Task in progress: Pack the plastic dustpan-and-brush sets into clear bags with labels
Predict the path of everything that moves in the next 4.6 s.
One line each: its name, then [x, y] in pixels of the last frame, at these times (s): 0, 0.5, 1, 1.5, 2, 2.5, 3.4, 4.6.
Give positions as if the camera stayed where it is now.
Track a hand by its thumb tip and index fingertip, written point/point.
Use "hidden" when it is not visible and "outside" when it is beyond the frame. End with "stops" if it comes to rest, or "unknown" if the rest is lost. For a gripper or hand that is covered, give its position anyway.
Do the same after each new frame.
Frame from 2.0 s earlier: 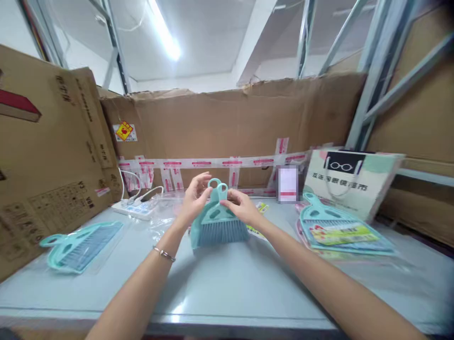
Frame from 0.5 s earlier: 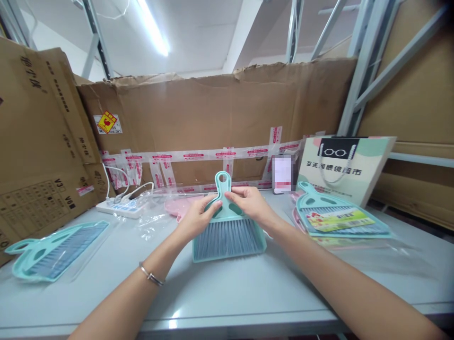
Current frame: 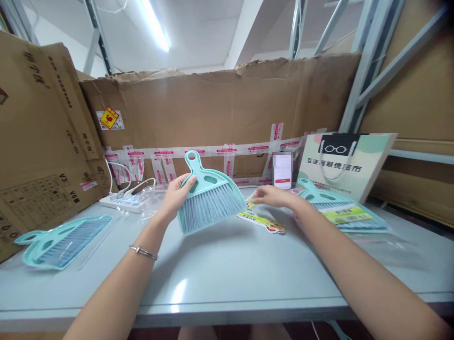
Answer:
teal dustpan and brush set: [209, 196] [207, 198] [205, 195] [204, 182] [207, 182] [225, 184] stops
yellow-green paper label: [261, 221] [262, 222] [256, 216] [207, 189] [213, 186] [229, 184] stops
left hand: [197, 176]/[200, 177] [198, 179]/[201, 180] [192, 175]/[194, 178] [193, 173]/[205, 182] [210, 191]/[205, 181] [189, 182]/[183, 179] [183, 208]/[180, 209] unknown
right hand: [249, 201]/[255, 199] [258, 226]/[262, 218] [258, 224]/[253, 210] [217, 202]/[209, 184] [226, 191]/[226, 175] [232, 190]/[234, 186] [235, 190]/[235, 186] [230, 192]/[232, 187]

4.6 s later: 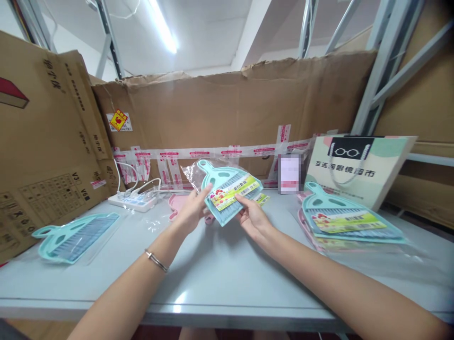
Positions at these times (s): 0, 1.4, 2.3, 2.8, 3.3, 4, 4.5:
teal dustpan and brush set: [228, 189] [223, 184] [224, 172] [227, 182] [343, 200] [338, 208] [338, 208]
yellow-green paper label: [233, 192] [226, 187] [227, 188] [230, 194] [347, 209] [347, 214] [347, 219]
clear plastic bag: hidden [222, 188] [224, 176] [227, 186] [345, 202] [341, 211] [341, 211]
pink dustpan: [179, 203] [179, 203] [179, 203] [179, 203] [179, 203] [187, 201] [206, 211]
right hand: [234, 195]/[237, 190] [242, 194]/[242, 192] [252, 183]/[252, 187] [250, 177]/[251, 183] [370, 198]/[379, 210] [298, 177]/[300, 169] [227, 186]/[224, 186]

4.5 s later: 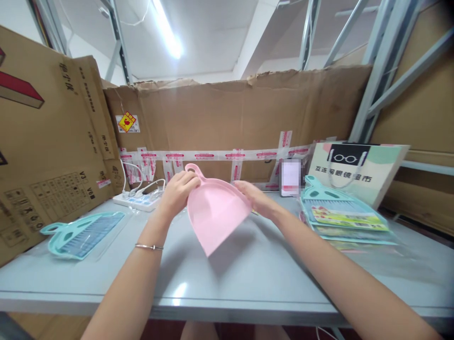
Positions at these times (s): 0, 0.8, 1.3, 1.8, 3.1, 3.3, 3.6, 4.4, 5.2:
pink dustpan: [215, 210] [188, 178] [180, 175] [200, 220] [234, 226] [233, 227] [232, 224] [234, 226] [216, 204]
pink brush with white bristles: [223, 208] [220, 209] [217, 192] [229, 210] [231, 219] [232, 220] [229, 217] [232, 220] [215, 199]
left hand: [197, 185]/[199, 190] [170, 177]/[171, 170] [167, 175]/[167, 162] [220, 191]/[227, 187] [228, 198]/[229, 206] [228, 197]/[226, 209] [224, 194]/[225, 206] [227, 197]/[226, 210] [209, 188]/[208, 187]
right hand: [233, 187]/[230, 187] [226, 219]/[215, 216] [219, 186]/[221, 186] [231, 179]/[233, 179] [229, 197]/[228, 199] [229, 195]/[229, 202] [228, 196]/[226, 201] [226, 193]/[227, 195] [252, 206]/[258, 199]

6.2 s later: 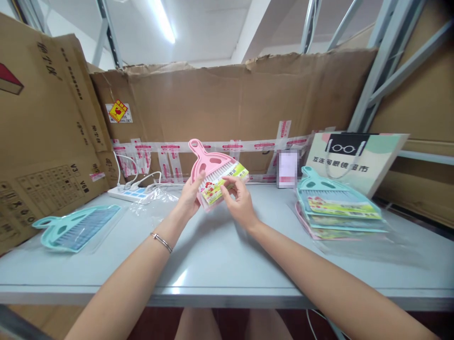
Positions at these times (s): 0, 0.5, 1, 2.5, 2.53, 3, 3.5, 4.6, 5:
pink dustpan: [215, 174] [219, 176] [227, 177] [216, 187] [217, 186] [227, 179] [223, 181] [223, 186] [221, 186]
pink brush with white bristles: [213, 170] [216, 171] [224, 172] [212, 182] [213, 181] [224, 175] [221, 177] [221, 183] [221, 181]
yellow-green paper label: [224, 184] [228, 185] [235, 181] [227, 188] [228, 187] [236, 188] [226, 194] [223, 186] [221, 186]
clear plastic bag: [156, 206] [156, 206] [156, 206] [205, 169] [208, 169] [223, 176] [221, 178] [223, 189] [221, 188]
left hand: [207, 172]/[210, 169] [219, 184]/[211, 169] [197, 175]/[194, 174] [189, 168]/[185, 158] [183, 163]/[175, 152] [225, 187]/[223, 184] [219, 195]/[214, 183] [211, 187]/[206, 186] [209, 195]/[210, 183]
right hand: [223, 188]/[222, 179] [230, 180]/[233, 178] [233, 183]/[238, 178] [226, 191]/[225, 185] [227, 190]/[227, 184] [233, 186]/[236, 181] [235, 185]/[238, 186] [239, 191]/[241, 188] [240, 187]/[243, 187]

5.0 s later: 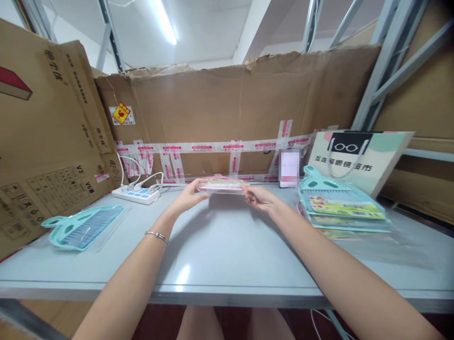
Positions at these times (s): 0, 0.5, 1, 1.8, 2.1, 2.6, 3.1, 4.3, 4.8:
pink dustpan: [222, 186] [225, 159] [228, 165] [211, 179] [227, 183] [249, 182] [229, 192] [219, 186] [203, 188]
pink brush with white bristles: [221, 181] [225, 152] [227, 160] [206, 175] [222, 179] [245, 181] [225, 189] [217, 184] [248, 166]
yellow-green paper label: [222, 186] [225, 165] [229, 176] [217, 180] [235, 186] [258, 184] [246, 201] hidden [266, 203]
clear plastic bag: [222, 188] [225, 162] [228, 168] [216, 181] [223, 184] [244, 181] [194, 187] [123, 240] [123, 240]
left hand: [210, 195]/[211, 184] [206, 178]/[196, 169] [215, 184]/[207, 172] [206, 180]/[200, 179] [213, 186]/[211, 182] [155, 183]/[137, 172] [208, 185]/[204, 186] [208, 180]/[205, 176] [198, 174]/[192, 171]
right hand: [241, 186]/[244, 187] [239, 180]/[243, 169] [240, 181]/[250, 175] [230, 190]/[231, 195] [239, 185]/[241, 189] [263, 179]/[265, 179] [239, 186]/[237, 191] unknown

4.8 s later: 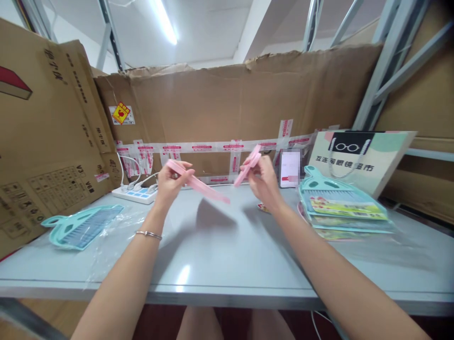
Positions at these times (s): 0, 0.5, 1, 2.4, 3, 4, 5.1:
teal dustpan and brush set: [339, 196] [339, 196] hidden [229, 196] [212, 183] [220, 188] [234, 189]
yellow-green paper label: [347, 209] [347, 209] hidden [241, 201] [226, 189] [258, 195] hidden
clear plastic bag: [341, 199] [341, 199] hidden [226, 198] [208, 185] [208, 181] [141, 189]
pink dustpan: [202, 188] [193, 198] [176, 197] stops
pink brush with white bristles: [248, 166] [223, 201] [223, 216] stops
bagged teal dustpan set with label: [347, 224] [347, 224] [347, 224] [276, 209] [292, 200] stops
left hand: [198, 174]/[191, 171] [178, 205]/[181, 205] [192, 186]/[196, 187] [205, 183]/[204, 187] [186, 178]/[186, 183] [195, 179]/[195, 183] [213, 188]/[212, 170]
right hand: [241, 174]/[236, 173] [228, 205]/[220, 205] unknown

